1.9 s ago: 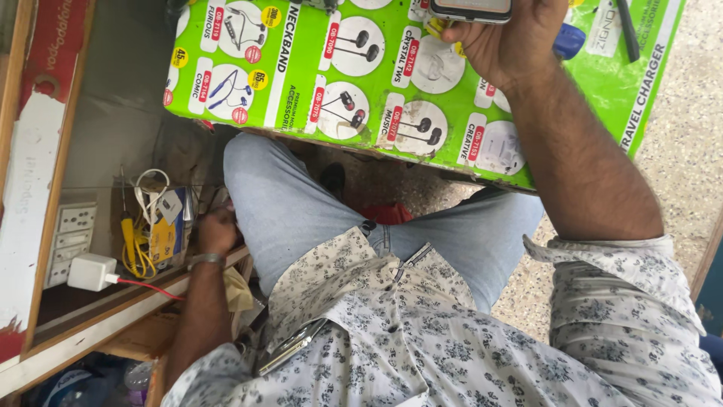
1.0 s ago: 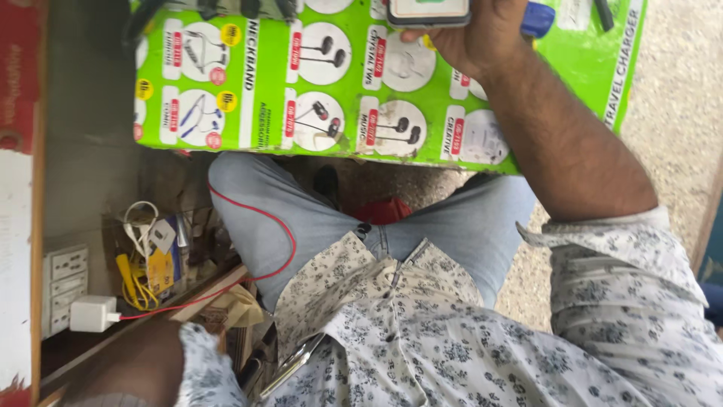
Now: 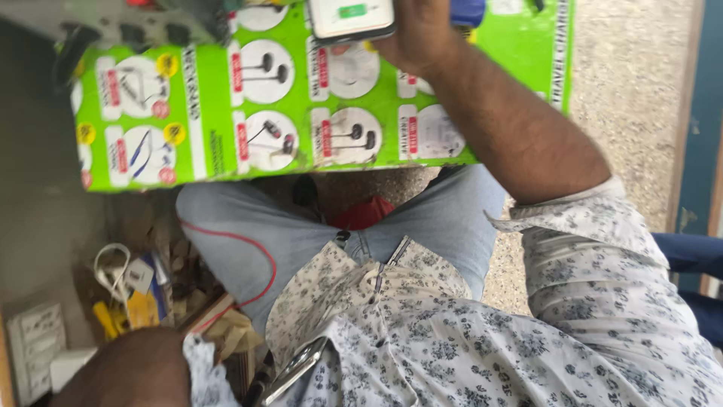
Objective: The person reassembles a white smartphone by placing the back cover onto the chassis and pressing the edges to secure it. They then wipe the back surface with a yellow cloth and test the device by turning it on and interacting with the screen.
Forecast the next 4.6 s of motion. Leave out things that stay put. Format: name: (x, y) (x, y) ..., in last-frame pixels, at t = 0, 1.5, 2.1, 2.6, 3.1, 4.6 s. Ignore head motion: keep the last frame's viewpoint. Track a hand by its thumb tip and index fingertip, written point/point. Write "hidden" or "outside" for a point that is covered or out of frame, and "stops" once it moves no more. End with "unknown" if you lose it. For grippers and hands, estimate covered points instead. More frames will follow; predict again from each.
white smartphone: (352, 17) outside outside outside outside outside
left hand: (217, 246)/(188, 225) outside outside outside outside outside

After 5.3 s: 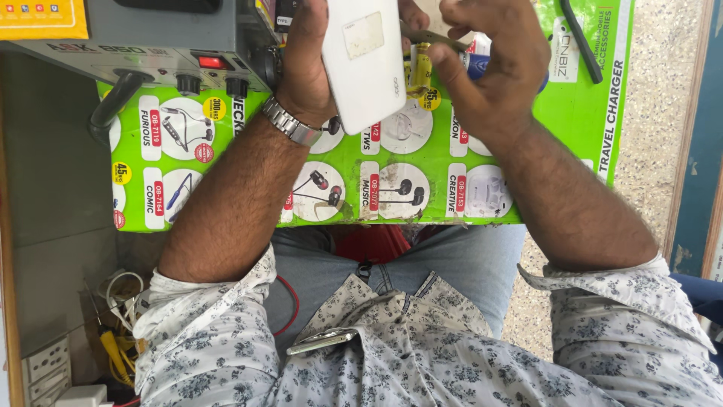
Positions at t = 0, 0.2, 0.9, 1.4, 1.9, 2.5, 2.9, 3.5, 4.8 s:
white smartphone: (361, 54) (371, 58) (385, 70) (391, 77) (378, 66) (387, 79) (372, 67) (382, 75) (377, 68)
left hand: (302, 6)/(400, 5) (318, 10)/outside (339, 40)/(430, 38) (360, 63)/(437, 52) (322, 32)/(422, 28) (350, 70)/(436, 53) (324, 42)/(422, 37) (337, 50)/(428, 51) (357, 67)/(414, 32)
right hand: (439, 39)/(461, 13) (438, 34)/(449, 12) (483, 21)/(463, 38) (496, 12)/(468, 58) (484, 21)/(455, 23) (499, 12)/(470, 54) (493, 15)/(456, 21) (484, 22)/(471, 31) (465, 26)/(487, 24)

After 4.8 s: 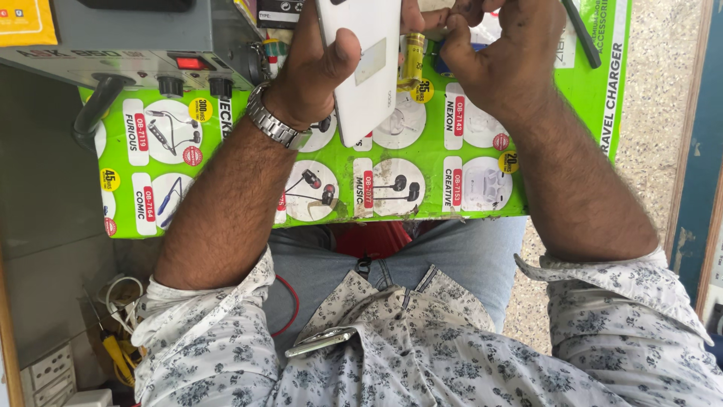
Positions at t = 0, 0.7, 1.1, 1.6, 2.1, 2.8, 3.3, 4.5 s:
white smartphone: (364, 61) (350, 57) (352, 46) (386, 30) (372, 27) (389, 31) (424, 34) (404, 27)
left hand: (340, 61)/(402, 20) (317, 37)/(396, 5) outside outside outside outside outside (376, 49)/outside
right hand: (458, 11)/(480, 9) (480, 1)/(477, 4) (397, 94)/(424, 39) (391, 94)/(400, 16) (405, 82)/outside (419, 61)/outside (455, 46)/outside (393, 108)/outside

